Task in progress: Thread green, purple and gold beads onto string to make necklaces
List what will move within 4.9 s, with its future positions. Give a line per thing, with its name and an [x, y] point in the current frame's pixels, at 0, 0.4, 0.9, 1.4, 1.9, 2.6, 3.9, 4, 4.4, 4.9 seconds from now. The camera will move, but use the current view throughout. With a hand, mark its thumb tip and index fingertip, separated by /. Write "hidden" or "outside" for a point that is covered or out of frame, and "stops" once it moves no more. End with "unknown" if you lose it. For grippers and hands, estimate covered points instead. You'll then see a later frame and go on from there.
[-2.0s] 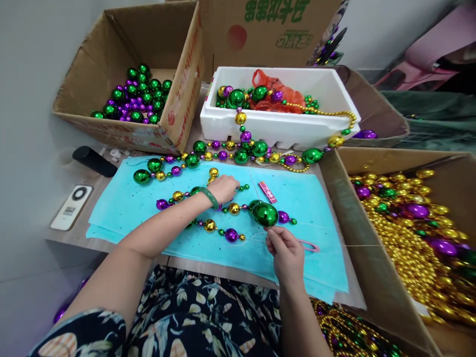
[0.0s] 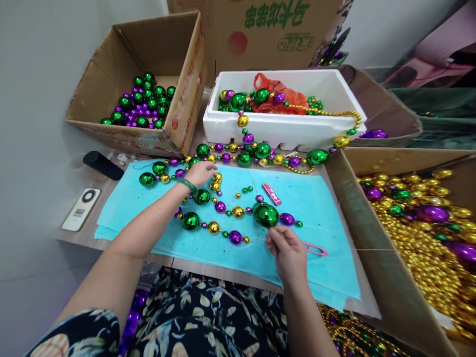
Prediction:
long thin needle: [255, 191] [251, 195] [246, 199] [241, 204] [243, 204] [256, 216] [412, 187] [408, 195] [311, 184] [423, 202]
large green bead: [266, 215] [261, 216] [256, 218] [253, 222] [253, 221] [262, 229] [287, 230] [295, 242] [254, 244] hidden
gold bead: [215, 185] [220, 175] [218, 172] [220, 174] [230, 185] [251, 205] [323, 237] [330, 241] [273, 244] [274, 251]
left hand: [216, 171]/[218, 170] [222, 179]/[226, 176] [220, 168]/[224, 169] [216, 167]/[223, 171] [233, 186]/[231, 177] [253, 193]/[257, 196] [234, 244]/[234, 245] [221, 238]/[219, 242] [272, 272]/[277, 232] [242, 268]/[238, 257]
right hand: [268, 227]/[270, 231] [266, 228]/[267, 232] [269, 233]/[267, 238] [261, 236]/[260, 240] [260, 234]/[262, 237] [267, 238]/[268, 234] [371, 232]/[364, 235] [369, 234]/[366, 239] [310, 230]/[304, 234] [380, 237]/[383, 240]

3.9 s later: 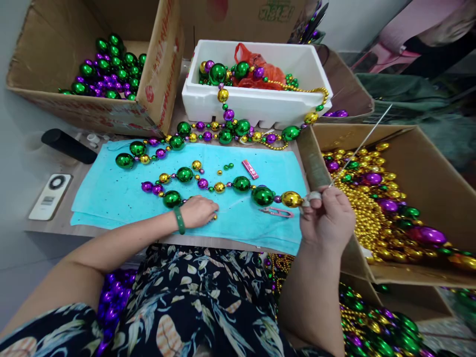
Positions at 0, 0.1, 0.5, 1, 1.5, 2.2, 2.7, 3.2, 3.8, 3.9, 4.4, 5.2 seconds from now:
long thin needle: [361, 146] [358, 155] [283, 150] [367, 161] [365, 176] [289, 151] [241, 175] [235, 177] [246, 163] [238, 161] [198, 185] [209, 188]
large green bead: [263, 195] [269, 205] [235, 211] hidden hidden [200, 217] stops
small pink-purple bead: hidden hidden hidden [239, 221] [231, 205] [225, 204] stops
gold bead: [292, 199] [298, 203] [251, 210] [253, 218] [242, 206] [235, 201] stops
small green bead: [226, 167] [226, 167] [226, 167] [226, 167] [226, 167] [228, 163] [221, 143] [220, 147] [251, 189] [245, 187] [213, 198] [219, 198]
purple bead: [147, 186] [147, 186] [147, 186] [147, 186] [147, 186] [147, 186] [147, 186] [147, 186] [147, 186] [129, 175] [148, 151] [171, 155]
left hand: [217, 215]/[218, 216] [206, 210]/[204, 215] [249, 232]/[254, 198] [225, 234]/[221, 226] [200, 215]/[200, 202] [229, 168]/[228, 166] [219, 144]/[225, 141] [220, 151]/[224, 139] [141, 178]/[141, 175] [143, 186]/[143, 182] [164, 159]/[169, 152] [191, 174]/[180, 145]
right hand: [327, 187]/[323, 191] [326, 190]/[324, 196] [281, 190]/[276, 195] [334, 194]/[336, 196] [335, 198]/[341, 200] [280, 186]/[279, 183] [252, 197]/[248, 197] [246, 196]/[244, 197] [249, 194]/[253, 194] [244, 192]/[247, 192] [217, 203]/[217, 205] [224, 202]/[223, 205]

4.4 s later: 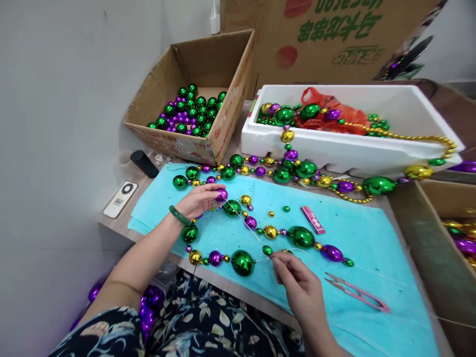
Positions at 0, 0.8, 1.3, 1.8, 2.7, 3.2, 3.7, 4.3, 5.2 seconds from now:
long thin needle: [249, 228] [261, 235] [291, 221] [315, 228] [296, 230] [300, 226] [299, 226] [311, 225] hidden
small green bead: [267, 250] [274, 251] [307, 254] [329, 262] [313, 261] [313, 258] [313, 257] [326, 259] outside
purple bead: [222, 195] [238, 204] [298, 238] [319, 246] [303, 246] [306, 243] [305, 241] [319, 244] outside
small gold bead: [271, 213] [271, 213] [271, 213] [279, 205] [282, 201] [299, 227] [296, 226] [311, 227] outside
left hand: [221, 195]/[225, 188] [248, 218]/[239, 184] [258, 203]/[261, 201] [280, 206]/[285, 206] [281, 204]/[289, 199] [253, 208]/[258, 207] [246, 205]/[251, 195] [235, 185]/[238, 183] [201, 236]/[194, 210]
right hand: [273, 259]/[271, 260] [281, 260]/[277, 261] [310, 260]/[305, 260] [333, 271]/[327, 271] [314, 266]/[311, 267] [315, 264]/[313, 268] [315, 263]/[313, 267] [330, 268]/[328, 269] outside

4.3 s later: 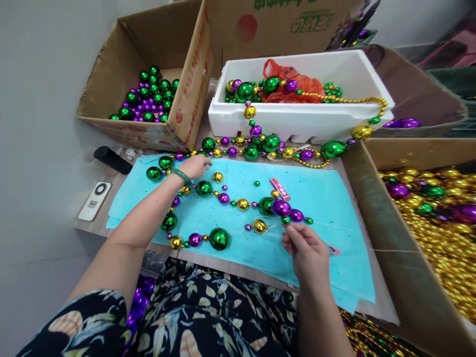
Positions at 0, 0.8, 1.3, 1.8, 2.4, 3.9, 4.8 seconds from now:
long thin needle: [274, 192] hidden hidden [329, 184] [240, 202] hidden hidden
large green bead: [219, 238] [219, 238] [219, 238] [214, 214] [216, 218] hidden [210, 221]
small pink-purple bead: [248, 227] [248, 227] [248, 227] [235, 213] hidden hidden hidden
gold bead: [260, 226] [260, 226] [260, 226] [239, 220] stops
small green bead: [286, 219] [474, 257] [395, 241] [340, 230] [262, 228] hidden [264, 233]
purple bead: [281, 208] [472, 231] [391, 221] [335, 214] [252, 217] [255, 248] [274, 239]
small gold bead: [275, 194] [472, 204] [389, 198] [332, 194] [242, 204] hidden hidden
large green bead: [154, 174] [154, 174] [154, 174] [154, 171] [197, 182] [260, 234] [323, 244]
left hand: [207, 167]/[211, 165] [178, 221]/[170, 198] [169, 208]/[161, 190] [160, 173]/[151, 164] [189, 185]/[201, 169] [287, 214]/[310, 215] [245, 234]/[247, 227]
right hand: [288, 226]/[289, 228] [449, 264]/[465, 274] unknown

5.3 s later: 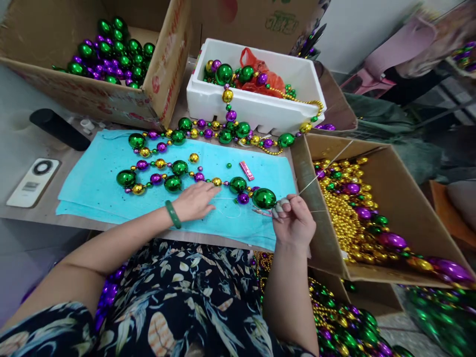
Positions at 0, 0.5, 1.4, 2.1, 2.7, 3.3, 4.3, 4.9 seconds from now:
long thin needle: [325, 168] [385, 157] [319, 163] [231, 179] [230, 178] [233, 174] [232, 177] [237, 182]
purple bead: [243, 198] [240, 215] [197, 199] stops
large green bead: [264, 198] [258, 221] [231, 198] stops
small pink-purple bead: [200, 169] [200, 169] hidden [214, 151] [214, 151] [240, 193] stops
gold bead: [194, 158] [194, 158] [194, 158] hidden hidden [195, 155] [214, 150] [233, 165]
left hand: [214, 207]/[220, 192] [246, 224]/[252, 207] [205, 172]/[202, 174] [212, 148]/[217, 146] [215, 149]/[216, 145] [199, 153]/[201, 148] [218, 156]/[223, 142] [227, 165]/[235, 158]
right hand: [293, 199]/[290, 200] [318, 208]/[317, 208] [298, 199]/[301, 196] [244, 200]/[241, 201] [244, 200]/[240, 201] [243, 197]/[240, 197] [245, 199]/[241, 200] [248, 199]/[244, 201]

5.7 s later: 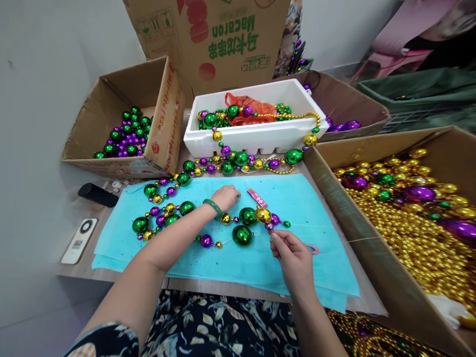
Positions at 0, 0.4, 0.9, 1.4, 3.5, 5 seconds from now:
long thin needle: [258, 205] [251, 210] [244, 211] [243, 211] hidden hidden
large green bead: [242, 235] [242, 235] [242, 235] [242, 235] [185, 252] [157, 251]
small pink-purple bead: [269, 226] [265, 231] [260, 231] [258, 230] hidden [171, 247]
gold bead: [263, 214] [258, 220] [252, 219] [250, 218] hidden [178, 247]
left hand: [238, 199]/[243, 198] [232, 183]/[235, 183] [226, 183]/[227, 185] [225, 185]/[227, 187] [194, 260]/[194, 244] [214, 250]/[213, 248]
right hand: [271, 232]/[270, 235] [268, 237]/[267, 240] [263, 238]/[262, 240] [261, 238]/[259, 239] unknown

